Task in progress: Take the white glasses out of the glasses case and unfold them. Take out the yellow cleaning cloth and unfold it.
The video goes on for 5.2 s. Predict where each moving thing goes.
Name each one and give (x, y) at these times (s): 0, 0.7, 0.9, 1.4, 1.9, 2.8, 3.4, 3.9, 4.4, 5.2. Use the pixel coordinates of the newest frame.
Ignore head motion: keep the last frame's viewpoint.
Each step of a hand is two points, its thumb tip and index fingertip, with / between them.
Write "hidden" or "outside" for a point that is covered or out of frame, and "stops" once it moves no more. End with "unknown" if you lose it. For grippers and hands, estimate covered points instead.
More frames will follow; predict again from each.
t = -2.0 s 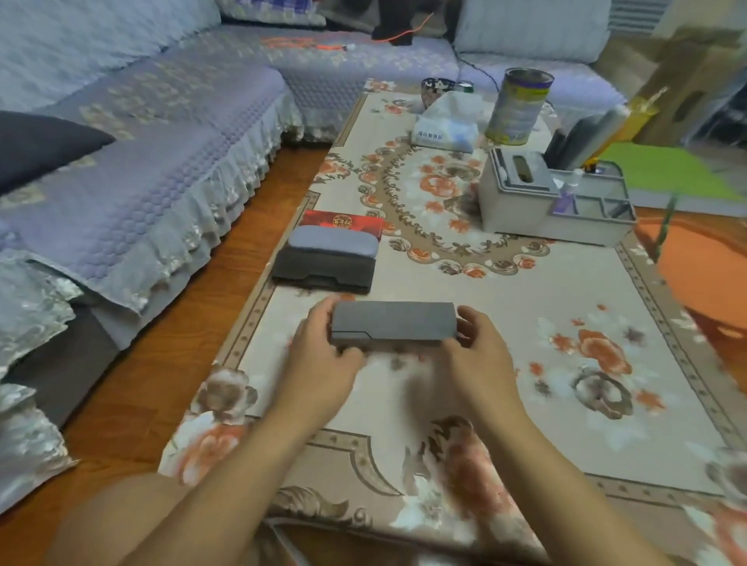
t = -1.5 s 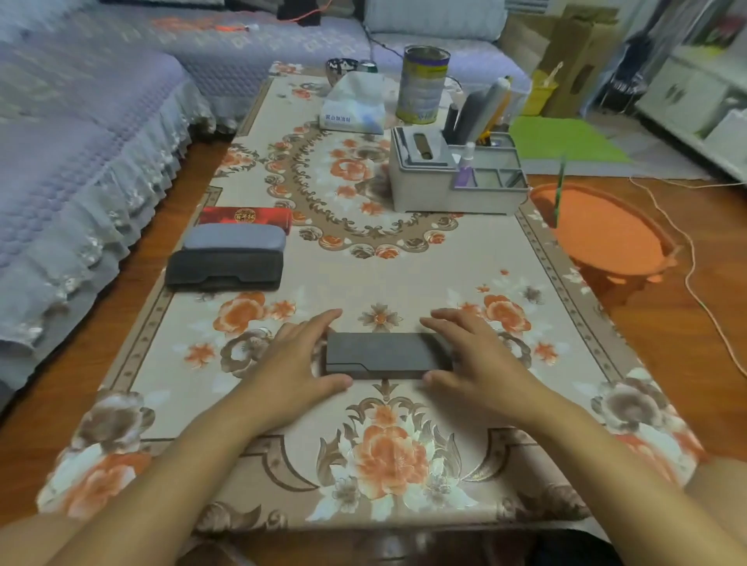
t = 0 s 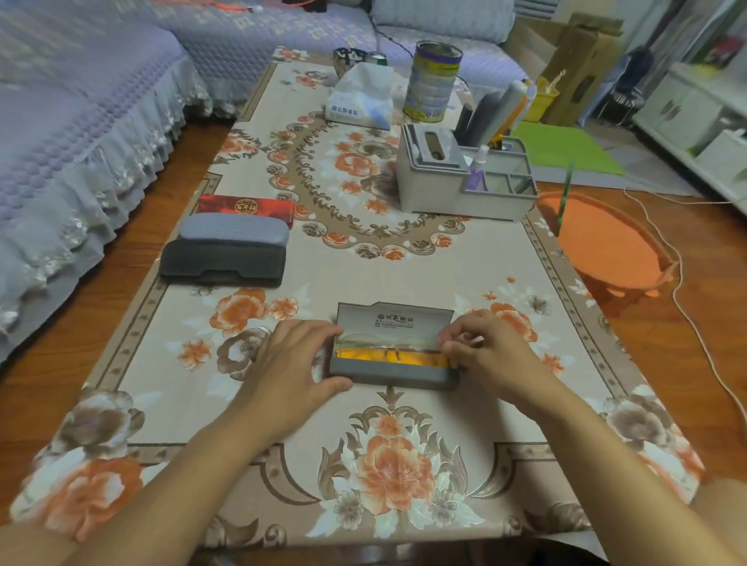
gray glasses case: (393, 350) (239, 323) (230, 321) (230, 321) (230, 321) (253, 316) (230, 329) (231, 331) (213, 312) (186, 315)
clear white-framed glasses: (392, 350) (335, 322) (305, 362) (352, 400) (368, 395) (424, 324) (379, 300) stops
yellow cleaning cloth: (392, 357) (392, 357) (392, 357) (392, 357) (392, 357) (392, 357) (228, 331) (242, 324) (328, 345) (355, 373)
left hand: (352, 377)/(340, 323) (198, 355)/(186, 295) (279, 323)/(296, 318) (333, 397)/(342, 404) (327, 366)/(336, 365) (228, 307)/(239, 293) (210, 328)/(219, 325) (195, 354)/(199, 339) (196, 325)/(219, 291) (317, 367)/(322, 368)
right hand: (446, 345)/(440, 348) (417, 335)/(406, 333) (423, 345)/(412, 345) (429, 388)/(408, 380) (437, 384)/(428, 364) (440, 282)/(434, 284) (260, 319)/(243, 327) (261, 305)/(252, 308) (340, 317)/(335, 323) (382, 363)/(380, 370)

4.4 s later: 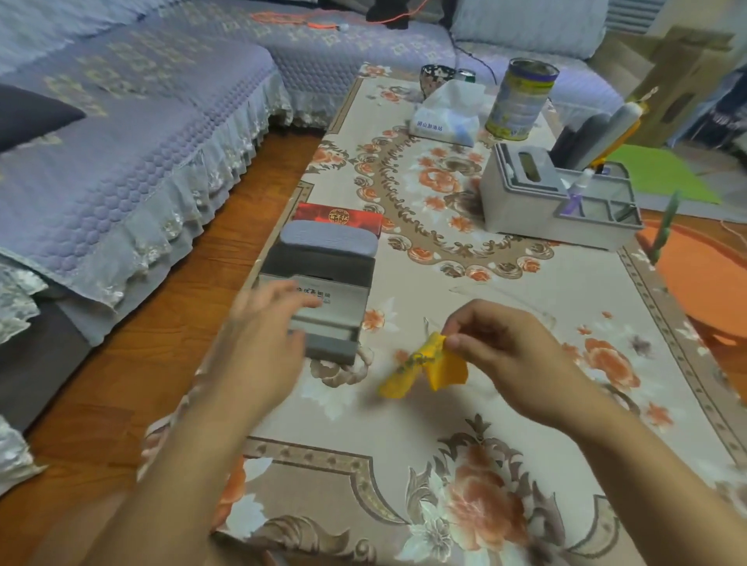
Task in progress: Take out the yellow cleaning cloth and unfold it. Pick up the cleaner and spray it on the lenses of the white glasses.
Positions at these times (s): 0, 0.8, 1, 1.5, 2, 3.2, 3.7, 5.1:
gray glasses case: (320, 319) (270, 303) stops
clear white-framed glasses: (519, 306) (519, 306) (519, 306) (519, 306) (519, 306) (641, 370) outside (621, 406)
yellow cleaning cloth: (427, 365) (465, 404) (458, 411) (457, 451) (365, 391) (317, 368) stops
left hand: (303, 329)/(326, 299) (421, 388)/(430, 390) (419, 377)/(431, 380) (436, 422)/(440, 420) (335, 302)/(338, 307) (444, 336)/(443, 321) (623, 378)/(625, 392) (556, 411)/(556, 391)
right hand: (447, 340)/(445, 346) (493, 394)/(492, 402) (499, 388)/(498, 392) (518, 391)/(512, 398) (412, 291)/(404, 309) (611, 338)/(599, 338) outside (660, 409)/(658, 395)

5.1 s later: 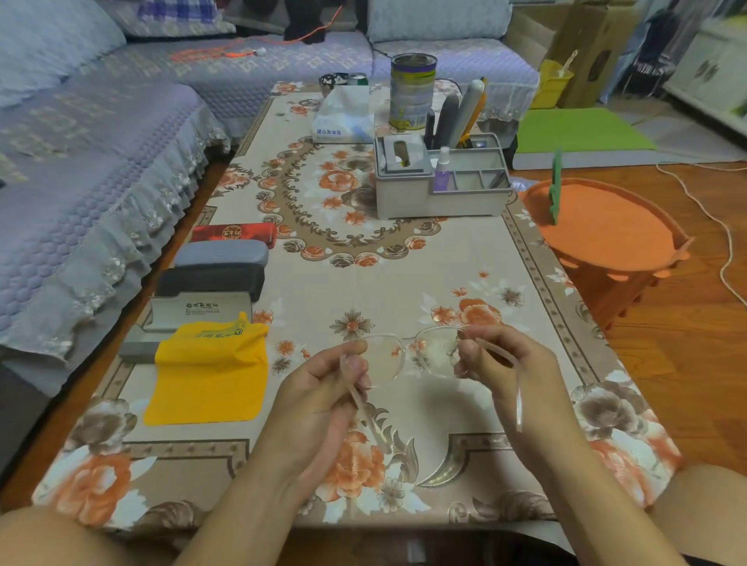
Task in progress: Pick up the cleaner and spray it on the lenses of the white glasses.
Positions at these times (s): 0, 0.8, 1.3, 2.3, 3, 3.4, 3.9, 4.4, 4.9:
clear white-framed glasses: (409, 349) (401, 315) (388, 309) (395, 316) (395, 316) (395, 316) (395, 316) (398, 318) (376, 319)
purple spray bottle: (442, 174) (442, 174) (441, 178) (452, 428) (309, 378) (323, 357) (484, 369) (521, 391) (446, 399)
small clear bottle cap: (445, 154) (445, 154) (451, 202) (477, 397) (420, 244) (408, 239) hidden hidden hidden
left hand: (362, 364)/(369, 348) (360, 316)/(366, 298) (353, 311)/(360, 300) (495, 433)/(489, 397) (334, 376)/(331, 341) (339, 365)/(338, 332) (460, 393)/(457, 364) (355, 331)/(365, 323) (322, 324)/(335, 319)
right hand: (458, 346)/(457, 334) (443, 313)/(438, 320) (432, 144)/(445, 144) (460, 389)/(457, 407) (423, 253)/(418, 246) (405, 244)/(402, 222) (493, 344)/(467, 335) (538, 297)/(480, 349) (445, 351)/(417, 362)

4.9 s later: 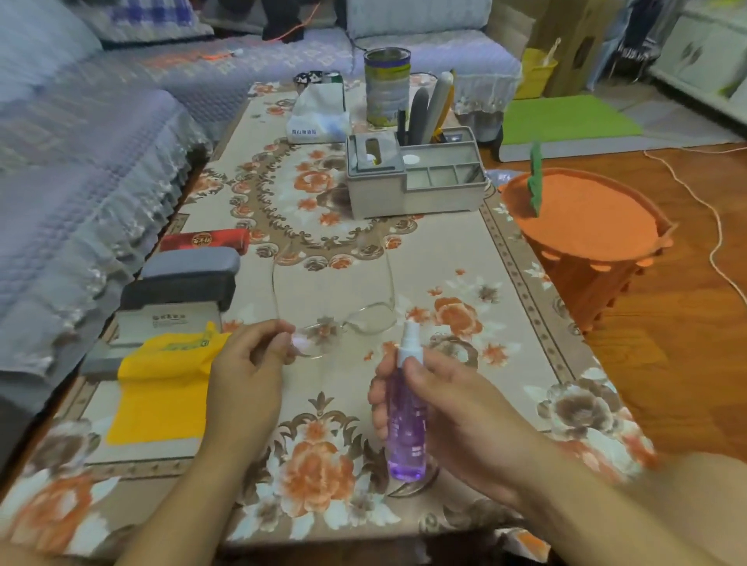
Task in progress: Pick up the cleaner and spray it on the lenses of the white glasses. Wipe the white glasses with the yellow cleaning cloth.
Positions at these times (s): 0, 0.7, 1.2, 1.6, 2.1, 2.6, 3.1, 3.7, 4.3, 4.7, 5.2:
clear white-framed glasses: (341, 326) (359, 317) (358, 313) (369, 318) (381, 321) (366, 314) (367, 313) (391, 315) (382, 318) (267, 321) (196, 306)
purple spray bottle: (407, 408) (406, 432) (422, 458) (416, 446) (425, 444) (465, 412) (456, 412) (466, 404) (475, 397) (402, 330) (384, 222)
left hand: (282, 334)/(294, 328) (298, 350)/(301, 341) (304, 352)/(307, 341) (310, 355)/(313, 344) (319, 363)/(323, 349) (300, 350)/(303, 341) (294, 326)/(307, 324) (331, 332)/(343, 330) (322, 338)/(334, 335) (190, 322)/(206, 317) (125, 306)/(134, 299)
right hand: (398, 360)/(372, 372) (396, 354)/(369, 422) (441, 321)/(404, 434) (411, 361)/(384, 448) (415, 362)/(398, 441) (459, 326)/(440, 406) (458, 334)/(428, 410) (428, 357)/(420, 421) (479, 313)/(444, 383) (391, 342)/(391, 312) (376, 230)/(382, 216)

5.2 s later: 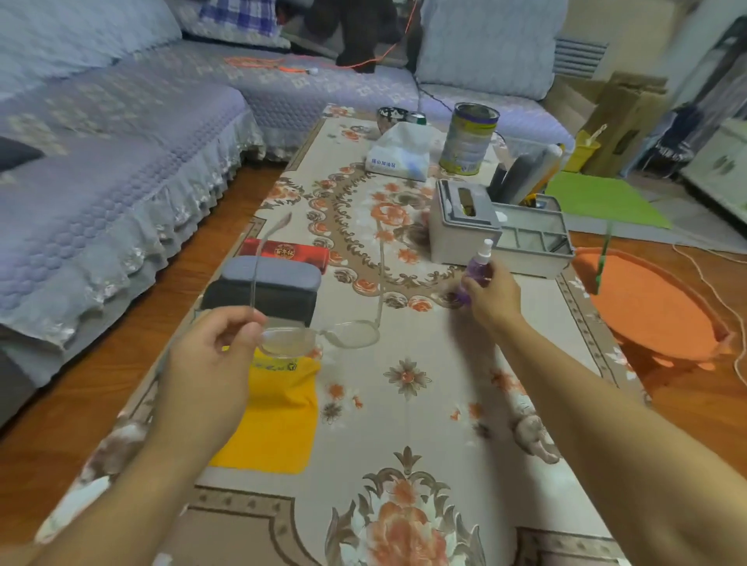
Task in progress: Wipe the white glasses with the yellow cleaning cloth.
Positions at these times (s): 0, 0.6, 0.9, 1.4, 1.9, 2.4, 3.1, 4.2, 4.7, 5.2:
clear white-framed glasses: (319, 334) (187, 407) (174, 476) (421, 503) (481, 522) (477, 504) (500, 530) outside (498, 564) (497, 560)
yellow cleaning cloth: (274, 411) (274, 411) (241, 407) (506, 440) (562, 444) (532, 445) (460, 508) (453, 539) (439, 524) (447, 518)
left hand: (253, 321)/(267, 316) (116, 364)/(135, 355) (123, 402)/(145, 401) (372, 412)/(388, 410) (441, 430)/(456, 432) (419, 420)/(448, 418) (441, 434)/(461, 426) (456, 453)/(472, 458) (451, 443)/(467, 443) (450, 441)/(467, 439)
right hand: (467, 282)/(473, 269) (320, 433)/(317, 433) (270, 450)/(276, 453) (516, 350)/(516, 368) (600, 399)/(559, 385) (540, 391)/(544, 385) (442, 487)/(435, 472) (444, 501)/(438, 505) (439, 480)/(418, 491) (434, 472)/(426, 490)

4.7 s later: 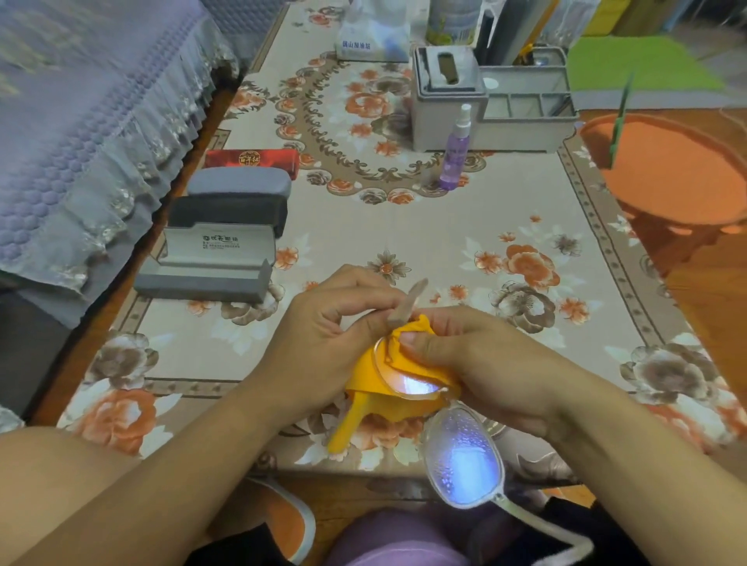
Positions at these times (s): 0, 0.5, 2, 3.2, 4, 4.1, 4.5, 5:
clear white-framed glasses: (446, 405) (446, 402) (443, 383) (418, 355) (436, 390) (434, 390) (429, 390) (431, 402)
yellow cleaning cloth: (391, 378) (395, 371) (443, 284) (497, 263) (401, 338) (395, 339) (402, 346) (404, 354)
left hand: (401, 305)/(415, 301) (401, 304)/(415, 298) (382, 296)/(395, 283) (364, 280)/(377, 269) (366, 279)/(374, 263) (367, 279)/(378, 267) (378, 287)/(395, 280) (389, 295)/(402, 290)
right hand: (393, 342)/(379, 357) (388, 336)/(381, 353) (466, 243)/(445, 223) (503, 214)/(488, 207) (405, 296)/(410, 295) (390, 349)/(380, 326) (384, 341)/(383, 342) (386, 368)/(374, 363)

